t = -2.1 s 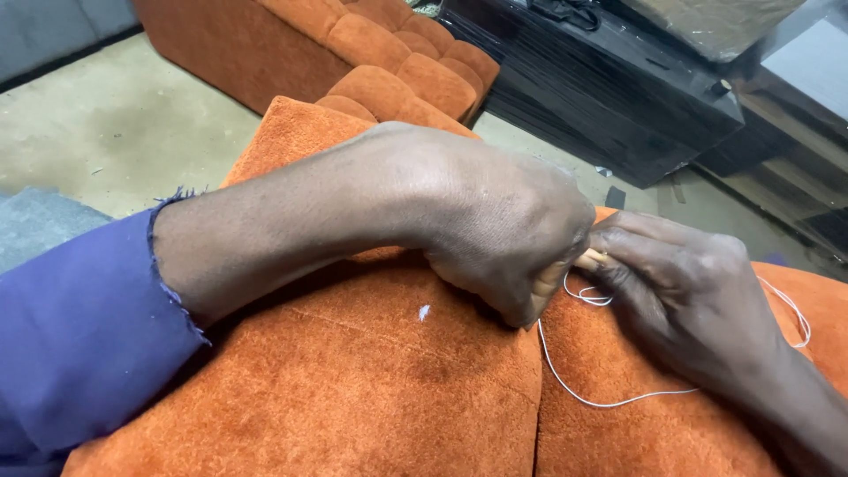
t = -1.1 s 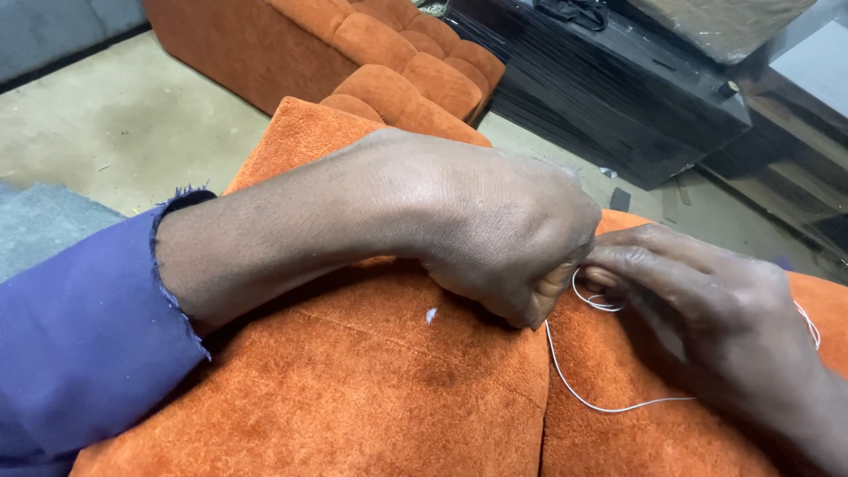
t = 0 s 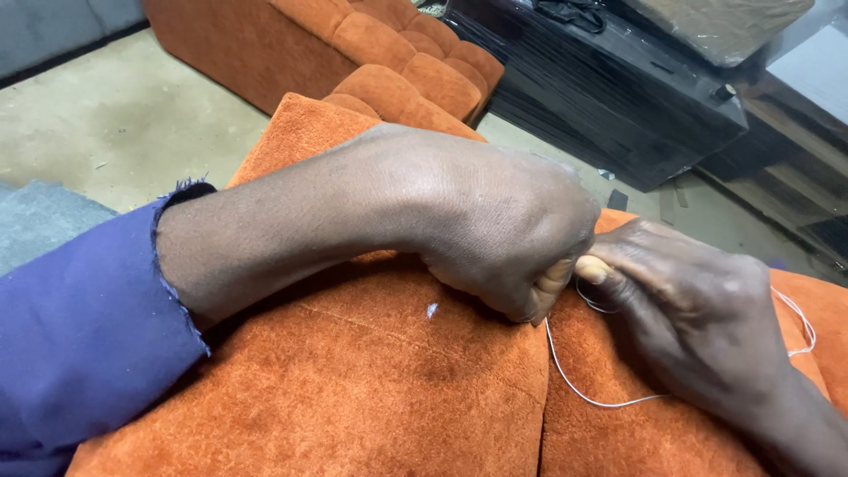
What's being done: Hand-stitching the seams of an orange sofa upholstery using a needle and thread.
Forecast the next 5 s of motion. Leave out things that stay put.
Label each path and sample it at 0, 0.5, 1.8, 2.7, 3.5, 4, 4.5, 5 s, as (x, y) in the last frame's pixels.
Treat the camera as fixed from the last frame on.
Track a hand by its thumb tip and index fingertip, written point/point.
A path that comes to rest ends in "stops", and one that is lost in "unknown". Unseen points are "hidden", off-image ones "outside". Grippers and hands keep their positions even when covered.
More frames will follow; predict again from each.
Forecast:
curved metal needle: hidden hidden (583, 281) (548, 269) hidden hidden hidden (542, 304)
white sewing thread: (600, 404) (600, 405) (573, 402) (571, 401) (582, 402) (587, 407) (591, 406) (613, 406)
left hand: (494, 278)/(474, 298) (487, 279)/(469, 303) (494, 314)/(531, 323) (493, 303)/(494, 321) (495, 307)/(504, 326) (500, 306)/(477, 326) (507, 316)/(515, 332) (506, 315)/(520, 328)
right hand: (581, 271)/(567, 266) (589, 275)/(574, 261) (622, 286)/(620, 295) (547, 285)/(540, 287) (568, 270)/(554, 305) (563, 284)/(603, 313) (568, 281)/(605, 308) (570, 273)/(561, 306)

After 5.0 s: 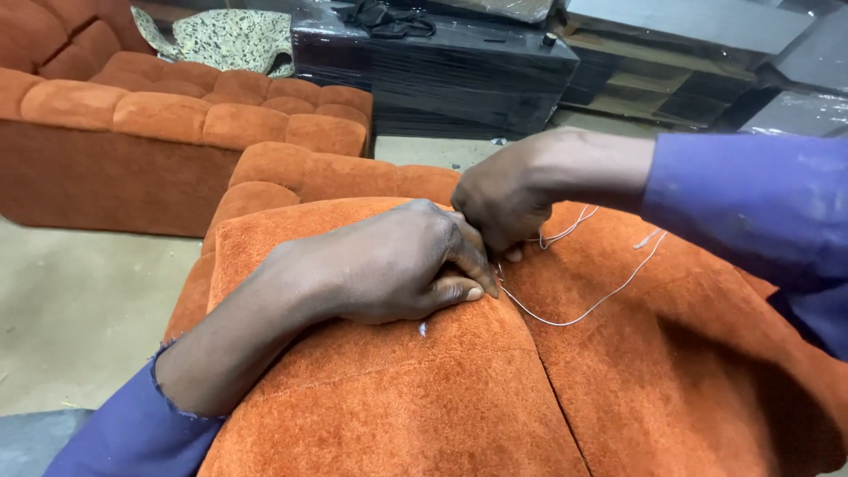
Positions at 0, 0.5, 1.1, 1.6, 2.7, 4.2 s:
curved metal needle: (500, 272) (501, 269) (502, 265) (499, 248) hidden hidden
white sewing thread: (583, 315) (582, 313) (576, 315) (578, 310) (721, 224) (699, 208)
left hand: (478, 292)/(493, 297) (471, 291)/(496, 291) (487, 284)/(494, 283) (492, 269)/(501, 268) (551, 319)/(536, 322) (607, 260)/(551, 309)
right hand: (507, 239)/(513, 265) (501, 258)/(521, 259) (499, 251)/(502, 253) (499, 261)/(498, 252) (554, 379)/(551, 361) unknown

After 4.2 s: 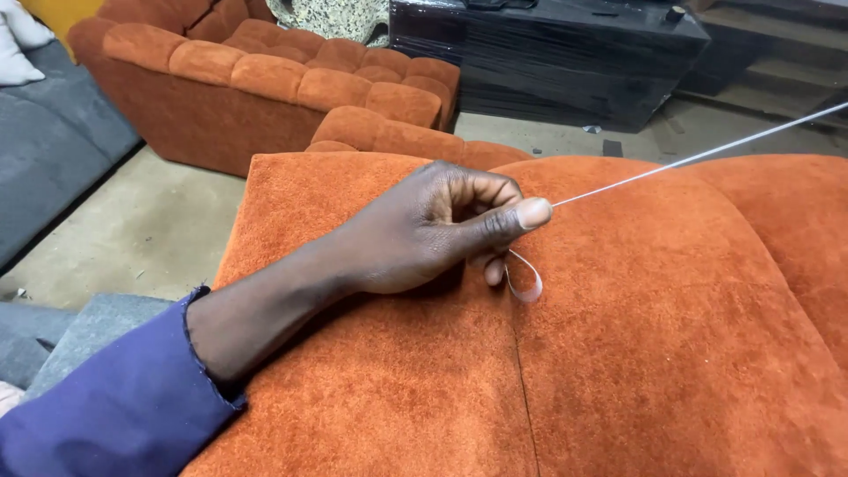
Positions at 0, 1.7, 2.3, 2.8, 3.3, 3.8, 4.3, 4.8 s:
curved metal needle: hidden hidden hidden (561, 189) (546, 228) (525, 242) (509, 257) (514, 242)
white sewing thread: (649, 174) (673, 251) (599, 254) (571, 256) (563, 279) (557, 292) (547, 304) (537, 306)
left hand: (546, 215)/(497, 257) (559, 298)/(487, 344) (500, 282)/(501, 288) (446, 273)/(481, 301) (479, 274)/(506, 281) (464, 269)/(466, 280) (464, 266)/(467, 280) (464, 259)/(463, 279)

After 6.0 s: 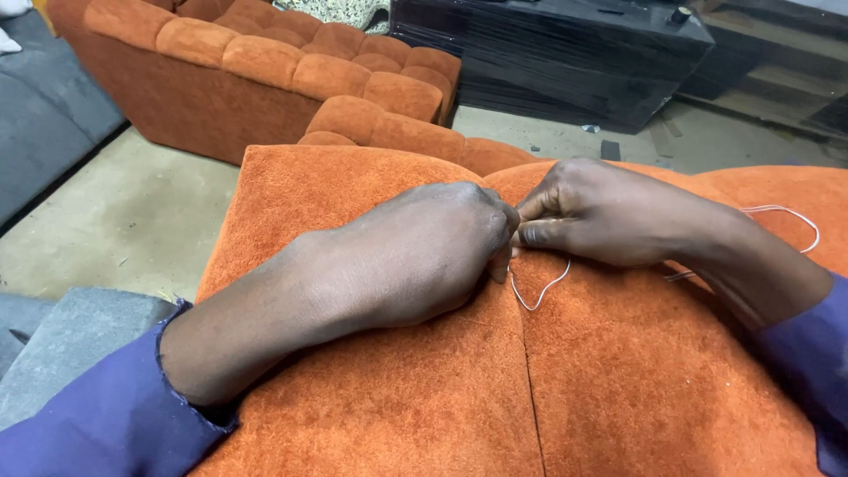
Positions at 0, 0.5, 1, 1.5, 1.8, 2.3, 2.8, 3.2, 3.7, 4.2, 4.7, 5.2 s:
white sewing thread: (546, 289) (547, 296) (551, 286) (549, 288) (556, 285) (556, 283) (566, 285) (561, 280) (559, 272) (732, 222) (712, 249) (694, 273)
left hand: (468, 260)/(483, 280) (476, 270)/(508, 288) (484, 280)/(518, 303) (475, 278)/(518, 297) (455, 286)/(541, 269) (471, 276)/(504, 295) (474, 271)/(486, 295) (501, 302)/(509, 298) (518, 323)/(517, 305) (536, 327)/(521, 304) (530, 331)/(527, 314) (528, 289)/(529, 300)
right hand: (515, 237)/(550, 259) (521, 242)/(542, 250) (517, 229)/(514, 246) (522, 244)/(516, 238) (522, 227)/(523, 220) (525, 235)/(514, 233) (532, 215)/(533, 217) (534, 223)/(533, 237) (532, 229)/(550, 243) (540, 228)/(519, 238) (548, 229)/(524, 233) (532, 234)/(510, 246)

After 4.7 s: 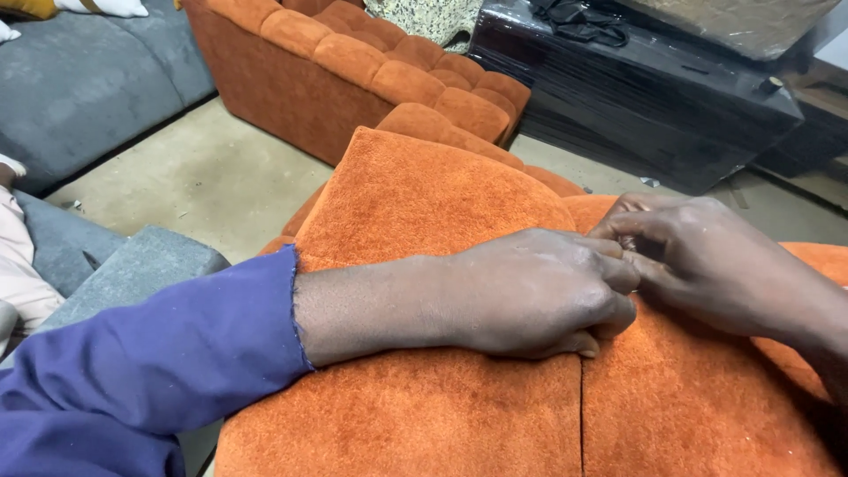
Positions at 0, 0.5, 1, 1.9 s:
white sewing thread: (792, 310) (766, 331) (774, 333) (819, 252)
left hand: (586, 351)/(588, 332) (591, 310)/(589, 321) (608, 331)/(587, 329) (584, 321)/(586, 325)
right hand: (617, 258)/(590, 258) (598, 260)/(571, 269) (622, 260)/(606, 260) (593, 339)/(597, 329)

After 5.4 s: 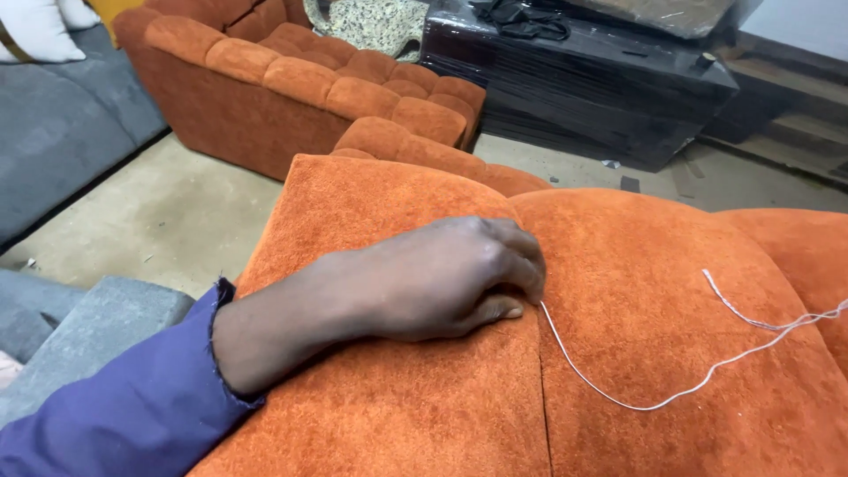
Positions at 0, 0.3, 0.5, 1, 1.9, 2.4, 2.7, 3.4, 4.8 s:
curved metal needle: hidden (664, 151) (587, 208) (549, 260) hidden hidden hidden hidden (539, 271)
white sewing thread: hidden (681, 398) (661, 398) (637, 404) stops
left hand: (523, 310)/(523, 311) (519, 316)/(529, 316) (521, 310)/(515, 313) (516, 315)/(493, 315) (503, 328)/(475, 314) (503, 328)/(479, 315) (504, 328)/(488, 313) (506, 328)/(482, 315) (506, 329)/(489, 315)

